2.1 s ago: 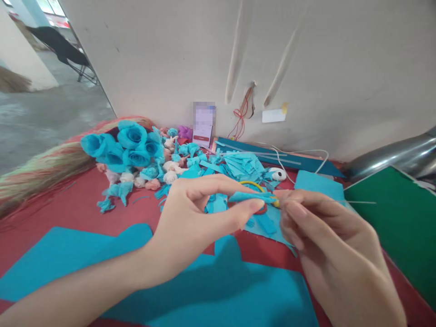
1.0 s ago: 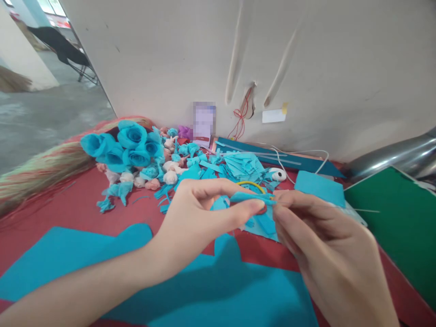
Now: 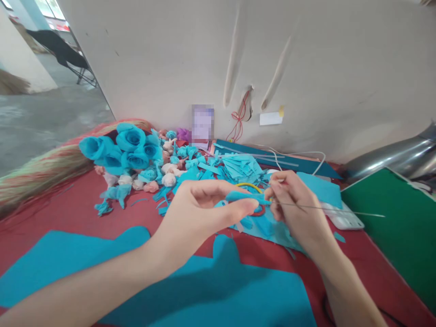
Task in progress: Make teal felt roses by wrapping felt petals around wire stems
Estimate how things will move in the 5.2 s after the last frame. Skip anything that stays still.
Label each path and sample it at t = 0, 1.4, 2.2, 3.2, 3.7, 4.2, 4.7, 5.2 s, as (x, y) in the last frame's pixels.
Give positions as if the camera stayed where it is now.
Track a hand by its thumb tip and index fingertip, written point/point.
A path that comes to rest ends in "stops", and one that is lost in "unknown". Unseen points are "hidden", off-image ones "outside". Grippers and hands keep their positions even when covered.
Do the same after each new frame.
teal felt bud on wire stem: (248, 198) (244, 192) (259, 212) (256, 210) (253, 205) (240, 189) (242, 189) (244, 191)
yellow hot glue gun: (288, 213) (288, 213) (288, 213) (288, 213) (288, 213) (288, 213) (310, 218) (326, 220)
left hand: (255, 202)/(254, 205) (253, 197)/(251, 197) (268, 224)/(278, 222) (270, 219)/(278, 224) (260, 211)/(263, 212) (260, 179)/(258, 177) (251, 196)/(248, 199) (251, 198)/(251, 202)
right hand: (270, 180)/(270, 187) (256, 199)/(259, 173) (266, 218)/(276, 215) (271, 216)/(272, 218) (263, 210)/(264, 206) (310, 200)/(311, 201) (305, 225)/(303, 221) (314, 226)/(308, 223)

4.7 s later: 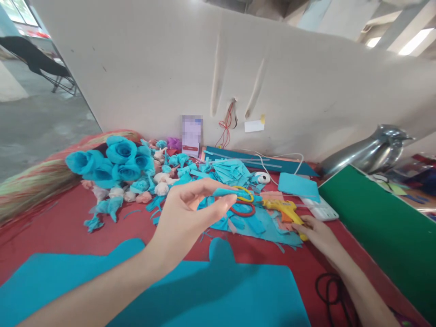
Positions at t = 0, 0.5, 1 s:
yellow hot glue gun: (288, 213) (299, 213) (299, 218)
right hand: (290, 220)/(288, 217) (296, 221)/(292, 218) (308, 215)/(296, 219)

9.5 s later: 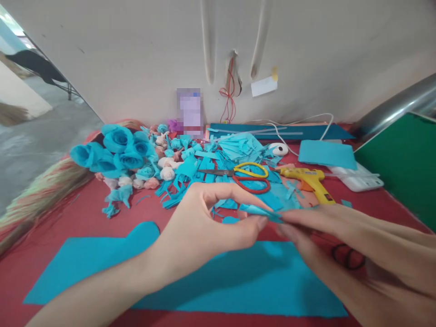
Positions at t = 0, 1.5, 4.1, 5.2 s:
teal felt bud on wire stem: (260, 213) (273, 217) (268, 207) (267, 201)
left hand: (263, 221)/(265, 217) (294, 243)/(278, 233) (285, 230)/(269, 230) (275, 219)/(274, 221)
right hand: (293, 225)/(284, 221) (272, 239)/(267, 252) (295, 241)/(280, 227) (292, 238)/(283, 219)

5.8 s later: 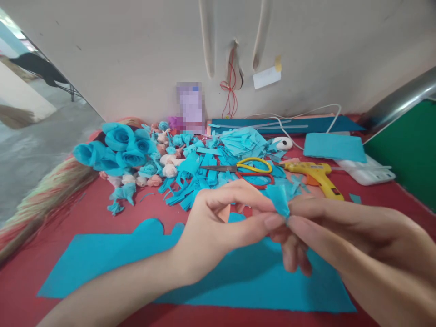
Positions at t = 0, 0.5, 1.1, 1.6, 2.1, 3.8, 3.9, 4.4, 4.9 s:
teal felt bud on wire stem: (279, 199) (278, 199) (284, 204) (288, 213) (287, 216) (277, 198) (279, 199) (282, 203) (278, 199)
left hand: (288, 223)/(285, 227) (287, 221)/(288, 225) (289, 228)/(291, 232) (292, 237)/(296, 240) (296, 243)/(284, 245) (285, 223)/(273, 225) (284, 225)/(272, 226) (284, 226)/(273, 227) (285, 222)/(272, 226)
right hand: (282, 217)/(291, 260) (283, 221)/(284, 256) (286, 221)/(300, 273) (288, 224)/(304, 278) (303, 226)/(303, 279) (325, 206)/(291, 193) (326, 209)/(295, 200) (317, 207)/(298, 232) (300, 210)/(300, 213)

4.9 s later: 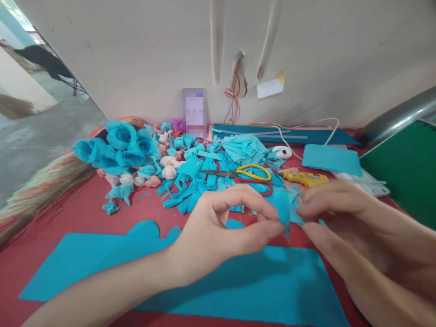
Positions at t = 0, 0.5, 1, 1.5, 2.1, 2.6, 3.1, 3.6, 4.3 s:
teal felt bud on wire stem: (282, 209) (288, 218) (289, 217) (287, 219) (283, 210) (280, 199) (305, 175) (287, 159) (307, 115)
left hand: (288, 232)/(276, 236) (287, 235)/(284, 238) (288, 234)/(286, 238) (287, 238)/(283, 242) (286, 231)/(281, 234) (283, 217)/(273, 222) (294, 222)/(288, 216) (276, 214)/(271, 220) (270, 187)/(263, 201)
right hand: (304, 221)/(303, 225) (302, 231)/(303, 239) (301, 233)/(301, 242) unknown

